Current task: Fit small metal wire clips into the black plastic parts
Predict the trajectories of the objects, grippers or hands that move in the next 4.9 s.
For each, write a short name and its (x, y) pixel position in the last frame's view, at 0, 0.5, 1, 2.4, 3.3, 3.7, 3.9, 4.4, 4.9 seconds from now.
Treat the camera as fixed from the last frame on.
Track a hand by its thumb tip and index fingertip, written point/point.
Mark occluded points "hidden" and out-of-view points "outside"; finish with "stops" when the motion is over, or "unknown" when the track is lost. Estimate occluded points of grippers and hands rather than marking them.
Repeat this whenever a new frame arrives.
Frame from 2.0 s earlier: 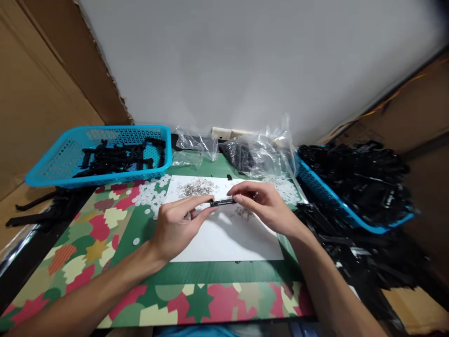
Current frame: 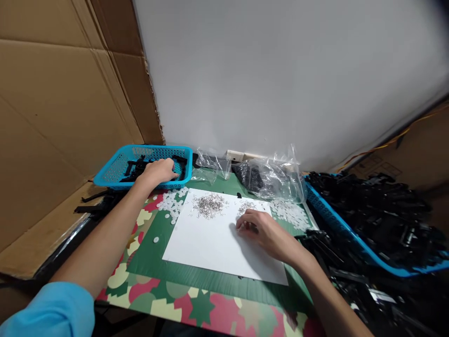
black plastic part: hidden (168, 153) (223, 215) (221, 216) (229, 219) (232, 225) (232, 226) (232, 230) (233, 229)
left hand: (180, 175)/(173, 172) (179, 155)/(179, 153) (233, 211)/(232, 212) (233, 214)/(231, 217) (239, 230)/(238, 210) (241, 248)/(242, 210) (241, 248)/(241, 210) (240, 252)/(242, 212) (241, 252)/(243, 214)
right hand: (243, 227)/(240, 231) (239, 216)/(238, 221) (242, 212)/(240, 207) (235, 216)/(235, 220) (241, 218)/(241, 222) (242, 219)/(243, 222) (243, 222)/(243, 226) stops

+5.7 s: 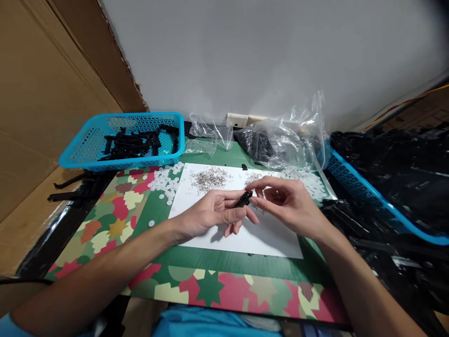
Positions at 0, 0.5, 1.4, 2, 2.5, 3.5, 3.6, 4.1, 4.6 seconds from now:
black plastic part: (242, 200) (247, 198) (236, 202) (235, 202) (235, 202) (226, 178) (221, 174) (221, 181) (223, 187)
left hand: (250, 212)/(263, 203) (241, 200)/(251, 197) (239, 203)/(247, 202) (238, 203)/(241, 209) (237, 204)/(241, 211) (232, 181)/(229, 177) (226, 174)/(224, 171) (226, 171)/(227, 180) (231, 181)/(231, 186)
right hand: (251, 199)/(249, 192) (255, 201)/(259, 198) (262, 175)/(245, 187) (256, 180)/(247, 198) (250, 182)/(249, 202) (259, 180)/(257, 183) (252, 184)/(249, 186) (251, 187)/(245, 191) (253, 183)/(252, 188)

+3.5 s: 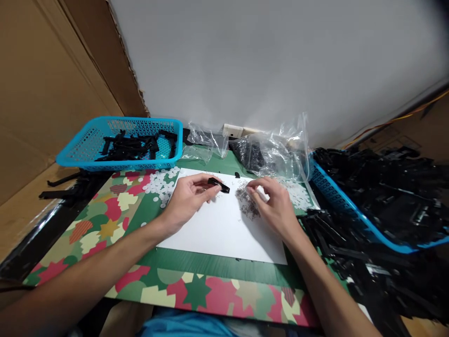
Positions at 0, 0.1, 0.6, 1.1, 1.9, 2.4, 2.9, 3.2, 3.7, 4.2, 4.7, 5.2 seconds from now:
black plastic part: (219, 184) (215, 180) (214, 187) (216, 193) (219, 201) (201, 185) (205, 189) (208, 191) (210, 192) (215, 199) (224, 200) (222, 202)
left hand: (224, 187)/(221, 183) (219, 181)/(217, 178) (219, 178)/(220, 186) (223, 187)/(223, 192) (231, 199)/(226, 204) (208, 172)/(212, 176) (211, 177)/(216, 179) (216, 183)/(218, 190) (223, 191)/(219, 196) (226, 193)/(225, 197) (235, 207)/(240, 206) (234, 201)/(231, 217)
right hand: (249, 187)/(247, 191) (243, 191)/(240, 193) (242, 194)/(236, 197) (244, 190)/(242, 195) (232, 202)/(231, 203) (243, 195)/(242, 196) (224, 186)/(225, 188) (227, 184)/(227, 188) (227, 188)/(225, 193) (231, 186)/(231, 191) (235, 190)/(232, 194) (229, 194)/(227, 198)

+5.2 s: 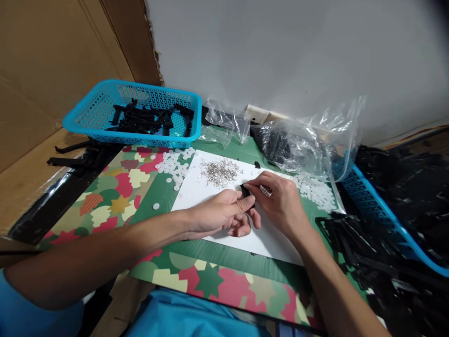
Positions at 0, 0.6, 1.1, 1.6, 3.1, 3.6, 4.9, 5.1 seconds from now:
left hand: (262, 194)/(254, 210) (257, 188)/(252, 216) (260, 192)/(249, 220) (254, 187)/(243, 208) (255, 191)/(240, 212) stops
right hand: (249, 184)/(246, 188) (260, 176)/(255, 185) (258, 186)/(256, 193) (261, 185)/(257, 195) (271, 159)/(255, 164) (263, 162)/(249, 169) (267, 163)/(257, 174) (265, 164)/(256, 177)

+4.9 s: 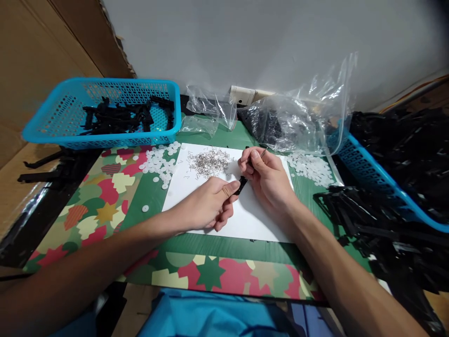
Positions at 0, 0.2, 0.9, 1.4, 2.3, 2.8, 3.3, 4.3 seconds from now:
black plastic part: (240, 185) (240, 186) (245, 177) (326, 207) (426, 247) hidden hidden hidden
left hand: (247, 178)/(232, 203) (245, 178)/(231, 204) (239, 167)/(231, 197) (245, 174)/(248, 188) (253, 185)/(252, 196) (148, 110)/(146, 109) (158, 121)/(153, 112) (117, 75)/(124, 78)
right hand: (254, 145)/(246, 159) (252, 147)/(245, 163) (256, 163)/(250, 159) (347, 228)/(343, 220) outside/(427, 218) unknown

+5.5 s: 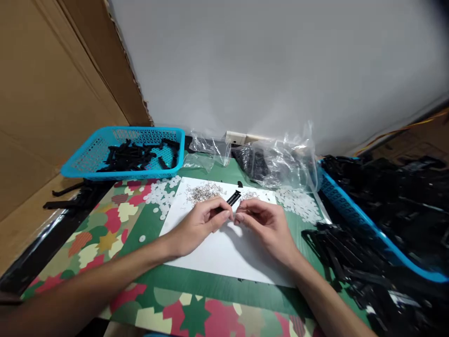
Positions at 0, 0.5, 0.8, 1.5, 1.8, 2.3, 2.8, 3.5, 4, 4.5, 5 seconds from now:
black plastic part: (232, 199) (232, 205) (229, 201) (234, 211) (231, 210) (232, 212) (233, 216) (234, 220) (229, 218) (229, 224) (223, 226)
thin metal pin tool: hidden (238, 219) (239, 217) (244, 231) (238, 236) (237, 239) (232, 237) (250, 226) (241, 221) (255, 209) hidden
left hand: (230, 214)/(232, 221) (232, 214)/(229, 225) (229, 212)/(226, 221) (232, 228)/(232, 198) (230, 227)/(236, 208) (229, 226)/(238, 212) (224, 227)/(235, 212) (227, 222)/(242, 219) (223, 223)/(225, 220) (222, 228)/(228, 224) (222, 229)/(226, 230)
right hand: (237, 214)/(238, 216) (240, 219)/(235, 221) (237, 219)/(233, 216) (243, 224)/(237, 218) (241, 226)/(233, 219) (240, 230)/(231, 223) (241, 229)/(231, 225) (250, 219)/(241, 206) (249, 217)/(238, 212) (244, 211)/(237, 212) (227, 213)/(228, 218)

